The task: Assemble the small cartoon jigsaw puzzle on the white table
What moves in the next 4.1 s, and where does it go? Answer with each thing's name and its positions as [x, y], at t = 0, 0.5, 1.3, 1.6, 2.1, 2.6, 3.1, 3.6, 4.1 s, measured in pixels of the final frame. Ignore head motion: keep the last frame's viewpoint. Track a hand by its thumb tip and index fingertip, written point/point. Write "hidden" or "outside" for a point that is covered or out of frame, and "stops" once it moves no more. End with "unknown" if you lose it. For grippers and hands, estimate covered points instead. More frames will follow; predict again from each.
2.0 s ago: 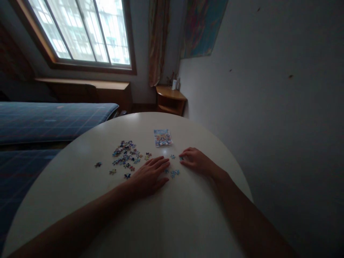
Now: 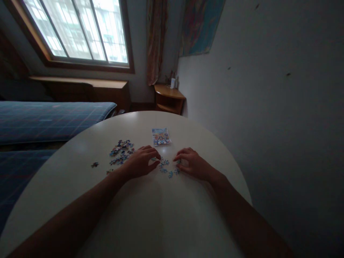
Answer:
pale blue puzzle piece: [166, 163] [167, 164] [171, 164] [169, 164] [173, 163] [174, 162] hidden hidden hidden
left hand: [159, 162]/[161, 162] [158, 165]/[161, 166] [159, 164]/[161, 165] [163, 166]/[166, 166] [167, 176]/[175, 167] [169, 178]/[177, 166] [169, 178]/[178, 166] stops
right hand: [178, 167]/[173, 163] [170, 166]/[169, 163] [175, 162]/[169, 159] [171, 167]/[170, 162] [180, 163]/[178, 158] [179, 164]/[177, 158] [177, 165]/[175, 160] [176, 164]/[174, 162] [181, 162]/[178, 160]

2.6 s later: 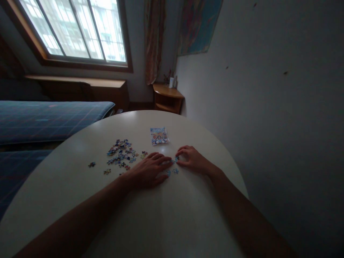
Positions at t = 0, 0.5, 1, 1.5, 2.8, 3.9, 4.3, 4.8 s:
left hand: [167, 177]/[175, 165] [167, 178]/[176, 165] [167, 178]/[177, 165] [168, 180]/[177, 165] [174, 184]/[179, 167] [160, 161]/[163, 161] [162, 164]/[166, 163] [153, 155]/[157, 154]
right hand: [177, 163]/[176, 157] [175, 164]/[173, 159] [174, 163]/[173, 162] [179, 162]/[176, 159] [179, 162]/[176, 161] [177, 176]/[174, 170] stops

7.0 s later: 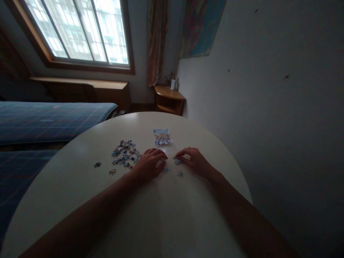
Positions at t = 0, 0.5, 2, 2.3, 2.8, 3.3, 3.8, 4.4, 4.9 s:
left hand: [164, 162]/[167, 160] [171, 179]/[177, 167] [172, 181]/[179, 165] [170, 171]/[176, 162] [157, 162]/[159, 157] [158, 173]/[166, 169] [159, 171]/[165, 165] [158, 171]/[162, 160] [159, 173]/[166, 165]
right hand: [177, 159]/[175, 158] [178, 157]/[175, 157] [183, 160]/[178, 161] [180, 164]/[175, 161] [181, 161]/[179, 160] [171, 175]/[169, 170] [172, 175]/[170, 173] [169, 179]/[164, 162] [171, 168]/[170, 166]

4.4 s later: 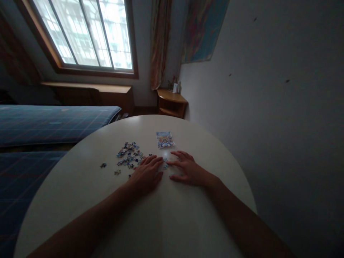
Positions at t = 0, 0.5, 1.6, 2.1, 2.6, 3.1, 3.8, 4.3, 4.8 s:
left hand: [161, 172]/[165, 161] [163, 174]/[168, 166] [150, 164]/[152, 164] [149, 165]/[157, 159] [152, 168]/[158, 167] [152, 178]/[154, 180] [123, 151]/[125, 145] [113, 152]/[116, 153] [113, 152]/[115, 151]
right hand: [172, 180]/[167, 163] [174, 170]/[173, 167] [185, 160]/[182, 160] [181, 162]/[179, 162] [181, 163]/[179, 162] [171, 177]/[165, 165] stops

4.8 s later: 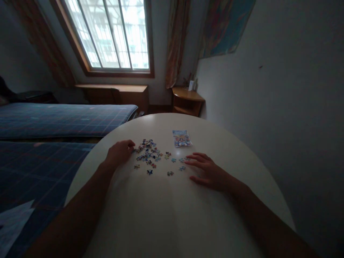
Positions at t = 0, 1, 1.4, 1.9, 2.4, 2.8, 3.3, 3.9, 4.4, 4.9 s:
blue patterned puzzle piece: hidden hidden hidden hidden hidden [143, 155] [143, 157] [155, 157] [177, 164] [176, 163]
left hand: [133, 148]/[134, 147] [132, 148]/[133, 149] [136, 153]/[136, 157] [140, 158]/[140, 157] [137, 162]/[137, 161] [142, 159]/[141, 159] [140, 161]/[141, 161] [154, 159]/[155, 160] [178, 169]/[177, 168] [179, 167]/[175, 168]
right hand: [191, 178]/[184, 163] [191, 178]/[184, 163] [191, 178]/[184, 164] [190, 178]/[184, 164] [191, 178]/[184, 164] [191, 178]/[184, 163] [191, 178]/[184, 163] [188, 173]/[182, 163] [180, 170]/[178, 166] [179, 172]/[175, 164]

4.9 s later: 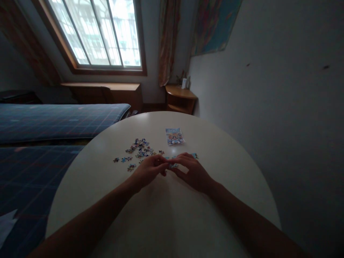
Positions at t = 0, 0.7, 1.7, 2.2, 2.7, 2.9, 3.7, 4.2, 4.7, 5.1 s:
blue patterned puzzle piece: [168, 161] [169, 162] [163, 161] [159, 159] [162, 160] [163, 162] [164, 162] stops
left hand: [171, 165]/[168, 166] [171, 166]/[169, 169] [160, 163]/[161, 161] [156, 161]/[157, 158] [158, 162]/[160, 160] [160, 162]/[162, 161] [162, 164]/[164, 161] [164, 165]/[167, 163] stops
right hand: [171, 170]/[167, 163] [175, 163]/[171, 162] [185, 159]/[180, 157] [183, 165]/[179, 161] [170, 177]/[166, 161] [171, 179]/[166, 162] [171, 181]/[167, 163] [172, 179]/[168, 165] [170, 166]/[168, 166] [168, 165]/[168, 163]

